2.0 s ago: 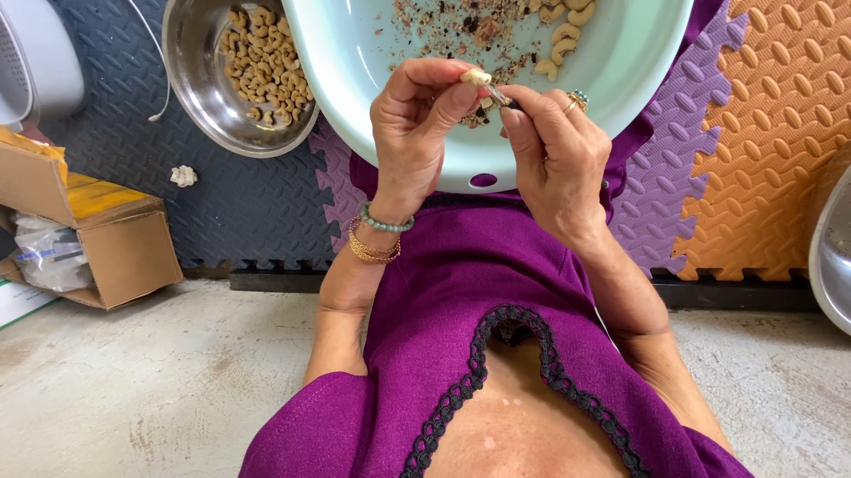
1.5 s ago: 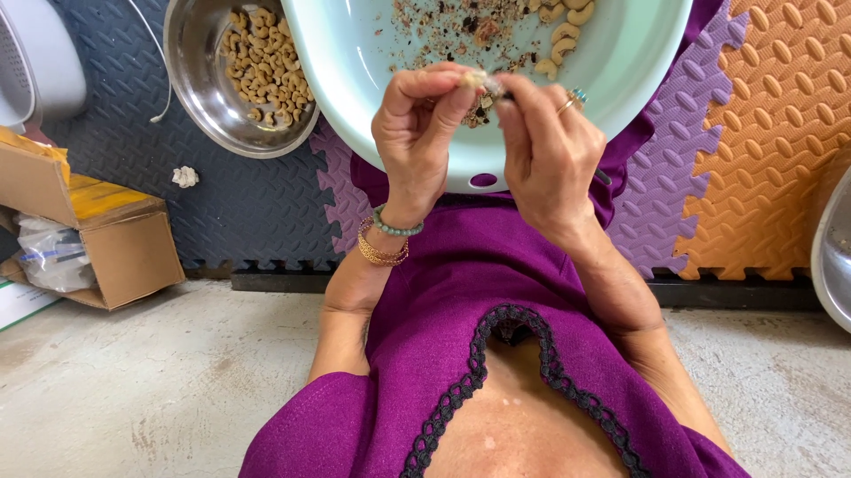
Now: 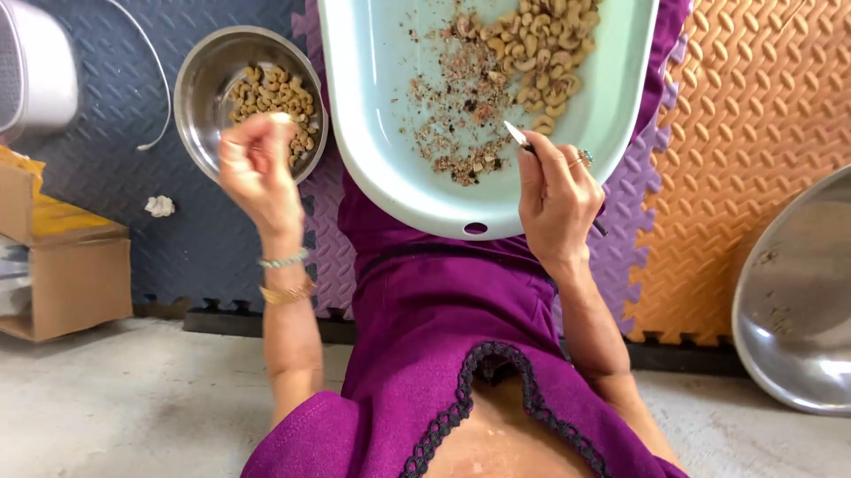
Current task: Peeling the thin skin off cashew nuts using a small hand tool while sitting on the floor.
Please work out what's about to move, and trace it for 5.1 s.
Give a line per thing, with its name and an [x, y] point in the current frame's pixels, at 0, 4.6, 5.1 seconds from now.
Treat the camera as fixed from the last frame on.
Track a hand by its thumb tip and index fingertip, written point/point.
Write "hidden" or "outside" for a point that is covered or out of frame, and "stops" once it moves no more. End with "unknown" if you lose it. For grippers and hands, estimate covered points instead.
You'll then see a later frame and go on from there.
small black-handled peeling knife: [528, 146] [533, 112] [524, 112]

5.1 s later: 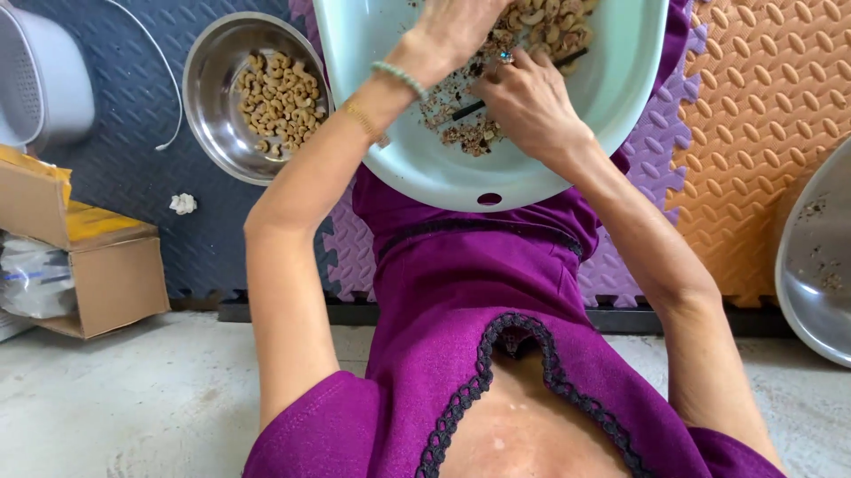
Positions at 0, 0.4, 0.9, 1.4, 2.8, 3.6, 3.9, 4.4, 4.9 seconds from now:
small black-handled peeling knife: [519, 85] [532, 87] [554, 47] [479, 112] [474, 110] [465, 103] [464, 101] [484, 101] [467, 113]
cashew nut: hidden hidden [411, 11] [397, 93] [398, 102] [404, 96] [406, 96] [410, 103] [413, 103]
right hand: [494, 99]/[481, 88] [501, 98]/[494, 91] [525, 71]/[530, 51] [464, 125]/[457, 103] [455, 113]/[450, 95] [455, 100]/[453, 87] [455, 99]/[454, 87] [466, 106]/[468, 86] [454, 120]/[455, 98]

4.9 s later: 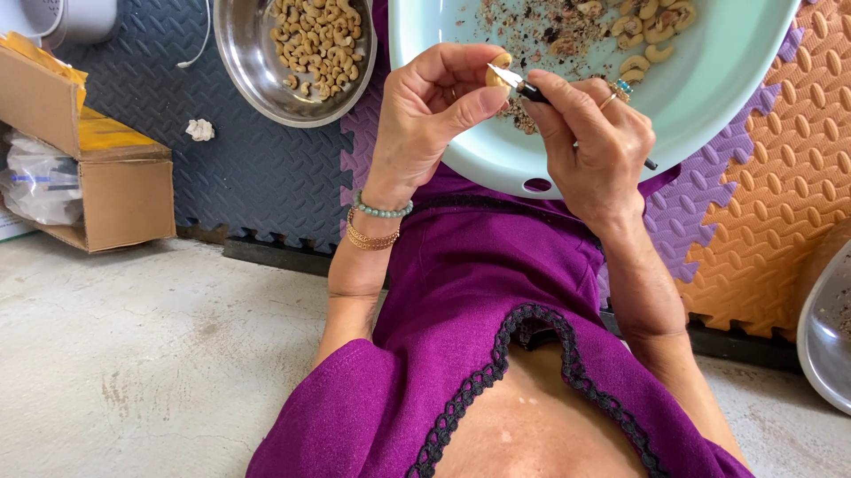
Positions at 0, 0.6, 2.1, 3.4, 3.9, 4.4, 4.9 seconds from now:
small black-handled peeling knife: [531, 92] [567, 60] [556, 99] [541, 96] [529, 91] [510, 115] [509, 108]
cashew nut: [497, 70] [500, 87] [520, 113] [503, 105] [494, 103] [467, 91] [473, 86]
left hand: [500, 105]/[496, 57] [499, 117]/[501, 71] [512, 142]/[521, 98] [494, 132]/[503, 89] [490, 138]/[493, 89] [452, 114]/[468, 73] [452, 102]/[476, 70]
right hand: [528, 97]/[538, 73] [556, 67]/[569, 43] [539, 111]/[547, 76] [514, 109]/[527, 76] [500, 103]/[511, 78] [510, 122]/[503, 101] [508, 115]/[503, 96]

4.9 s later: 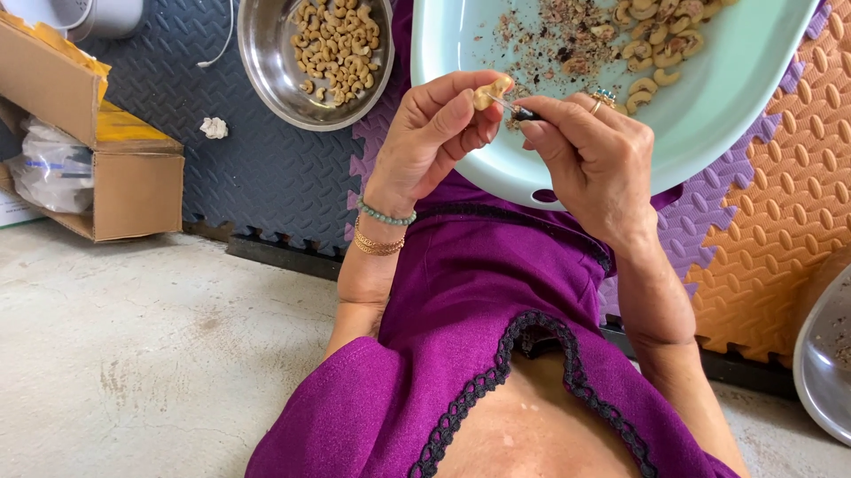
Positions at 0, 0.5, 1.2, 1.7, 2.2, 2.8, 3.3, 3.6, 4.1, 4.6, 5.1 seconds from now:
small black-handled peeling knife: [524, 114] [523, 118] [524, 108] [522, 114] [522, 107] [526, 111] [542, 97] [734, 101] [727, 110] [729, 103] [733, 95]
cashew nut: [491, 92] [490, 91] [487, 96] [483, 99] [484, 101] [491, 98] [492, 108] [374, 78] hidden hidden hidden
left hand: [470, 106]/[494, 77] [479, 115]/[489, 74] [469, 113]/[487, 83] [464, 108]/[489, 87] [467, 113]/[488, 90] [469, 108]/[491, 85] [472, 118]/[495, 96] [364, 92]/[366, 66] outside unknown
right hand: [523, 120]/[519, 102] [523, 124]/[520, 103] [524, 101]/[532, 84] [521, 113]/[527, 91] [521, 104]/[530, 86] [524, 110]/[530, 91] [542, 95]/[552, 70] [803, 62]/[754, 48] [816, 74]/[789, 57] [796, 75]/[780, 57] [794, 50]/[757, 55]

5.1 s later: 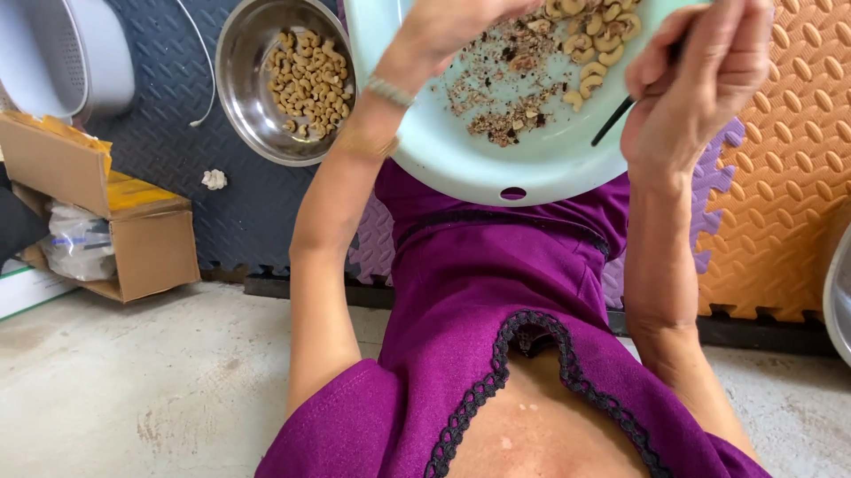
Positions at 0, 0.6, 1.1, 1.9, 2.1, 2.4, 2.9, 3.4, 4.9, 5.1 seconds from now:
small black-handled peeling knife: [665, 64] [512, 84] [507, 95] [503, 113] [500, 112] [507, 97] [505, 102] [506, 100] [499, 97] [508, 73]
cashew nut: hidden [468, 55] [469, 64] [463, 92] [462, 90] [465, 77] [465, 79] [467, 75] [459, 74] [467, 91]
left hand: [522, 5]/outside [455, 68]/[466, 23] [478, 103]/[479, 36] [472, 127]/[481, 73] [471, 126]/[479, 70] [474, 115]/[478, 56] [472, 114]/[479, 58] [476, 114]/[481, 54] [470, 104]/[460, 60] [471, 115]/[465, 73]
right hand: [712, 9]/[678, 19] [513, 92]/[509, 70] [510, 102]/[506, 76] [510, 122]/[503, 101] [504, 114]/[500, 97] [511, 98]/[509, 76] [505, 106]/[502, 86] [505, 104]/[502, 85] [500, 96]/[498, 79] [506, 81]/[507, 60]

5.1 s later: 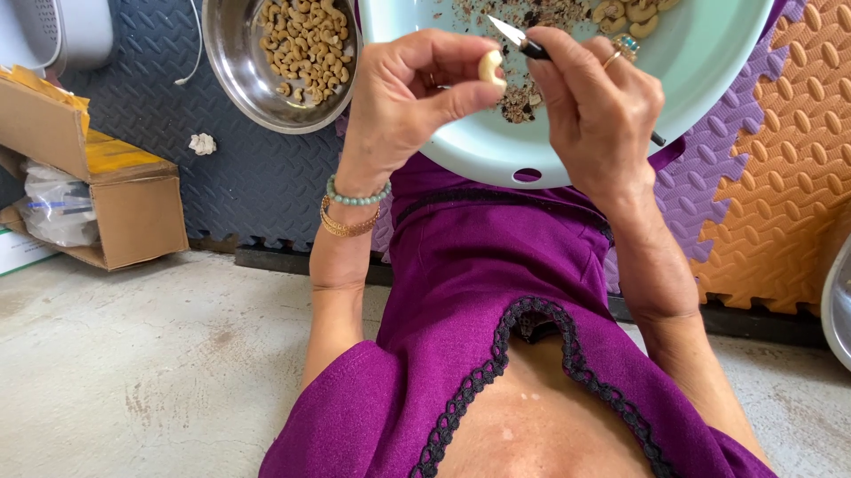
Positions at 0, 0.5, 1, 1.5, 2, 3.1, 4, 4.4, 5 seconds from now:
small black-handled peeling knife: [533, 49] [522, 78] [531, 69] [520, 83] [520, 93] [522, 85] stops
cashew nut: [491, 68] [482, 53] [481, 60] [476, 58] [480, 63] [475, 59] [478, 65] [481, 66] [483, 55]
left hand: [493, 95]/[489, 47] [486, 87]/[483, 31] [481, 85]/[485, 35] [484, 105]/[479, 32] [483, 96]/[492, 39] [480, 92]/[484, 37] [480, 95]/[492, 46] [482, 98]/[495, 49] [487, 89]/[493, 36]
right hand: [531, 58]/[533, 34] [521, 84]/[519, 61] [534, 65]/[542, 38] [516, 90]/[519, 65] [525, 104]/[515, 81] [518, 91]/[531, 64] [522, 87]/[522, 69] [524, 91]/[514, 80] [516, 93]/[517, 68]

